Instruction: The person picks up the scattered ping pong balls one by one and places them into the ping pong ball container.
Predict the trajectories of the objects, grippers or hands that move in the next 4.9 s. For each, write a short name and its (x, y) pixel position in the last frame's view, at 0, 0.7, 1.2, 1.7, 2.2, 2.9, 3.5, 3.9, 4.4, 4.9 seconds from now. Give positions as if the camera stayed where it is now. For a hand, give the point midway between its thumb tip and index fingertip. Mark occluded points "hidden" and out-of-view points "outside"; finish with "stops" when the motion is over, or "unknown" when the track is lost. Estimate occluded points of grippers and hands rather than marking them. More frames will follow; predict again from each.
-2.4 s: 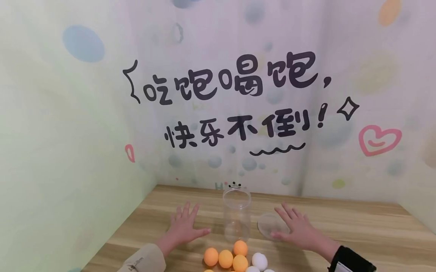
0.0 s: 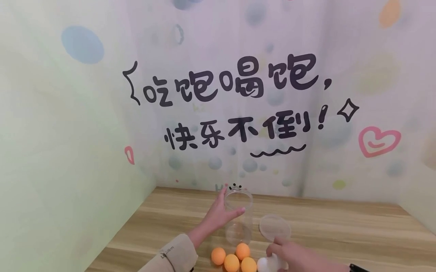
white ping pong ball: (274, 263) (267, 230) (261, 207) (250, 196) (240, 196) (231, 203) (231, 230) stops
right hand: (269, 267) (266, 231) (259, 210) (248, 198) (238, 197) (232, 199) (235, 193) (251, 215) (261, 268) (258, 271)

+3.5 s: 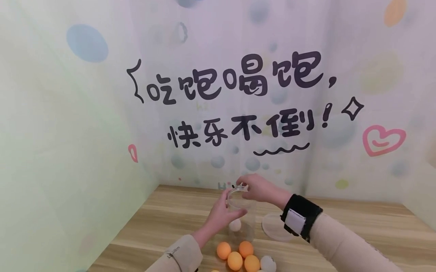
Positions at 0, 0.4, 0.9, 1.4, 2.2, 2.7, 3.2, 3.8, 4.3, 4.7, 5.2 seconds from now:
white ping pong ball: (268, 264) (268, 264) (268, 263) (267, 264) (269, 253) (268, 230) (264, 209) (256, 194) (249, 193) (245, 198) (248, 227)
right hand: (239, 191) (255, 213) (265, 266) (262, 269) (266, 257) (265, 233) (261, 212) (254, 196) (246, 193) stops

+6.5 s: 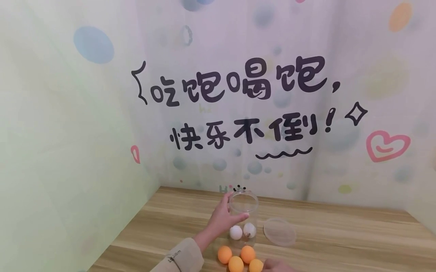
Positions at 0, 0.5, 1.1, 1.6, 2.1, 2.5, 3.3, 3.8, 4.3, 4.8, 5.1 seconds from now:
white ping pong ball: hidden hidden (269, 267) (266, 238) (260, 208) (249, 198) (241, 224) stops

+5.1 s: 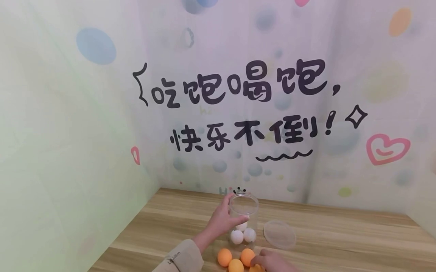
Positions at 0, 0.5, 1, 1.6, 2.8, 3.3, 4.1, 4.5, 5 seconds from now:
orange ping pong ball: (256, 268) (256, 268) (260, 265) (265, 249) (265, 214) (260, 201) (248, 207) (245, 231) (245, 231)
right hand: outside outside (252, 270) (261, 253) (261, 215) (257, 201) (250, 195) (253, 197) (255, 212)

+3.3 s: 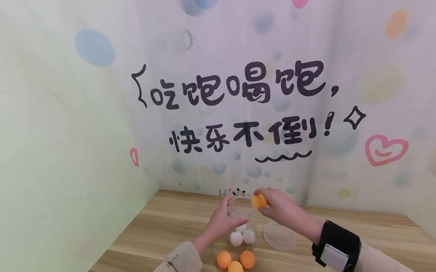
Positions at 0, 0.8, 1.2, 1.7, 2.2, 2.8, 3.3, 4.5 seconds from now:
orange ping pong ball: (259, 202) (247, 209) (244, 233) stops
orange ping pong ball: (247, 259) (247, 259) (247, 259) (247, 259) (247, 259) (247, 259) (248, 259) (258, 245)
right hand: (256, 202) (249, 197) (252, 199) (255, 213) (254, 238) (243, 261) (243, 261) (255, 248)

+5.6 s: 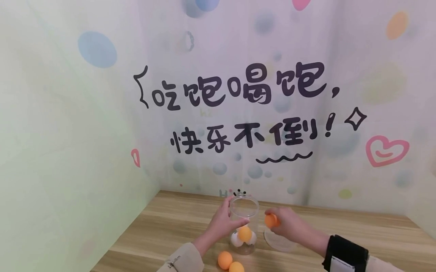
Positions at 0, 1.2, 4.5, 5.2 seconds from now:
orange ping pong ball: (272, 221) (253, 204) (250, 222) (250, 222)
right hand: (267, 223) (250, 204) outside (255, 254)

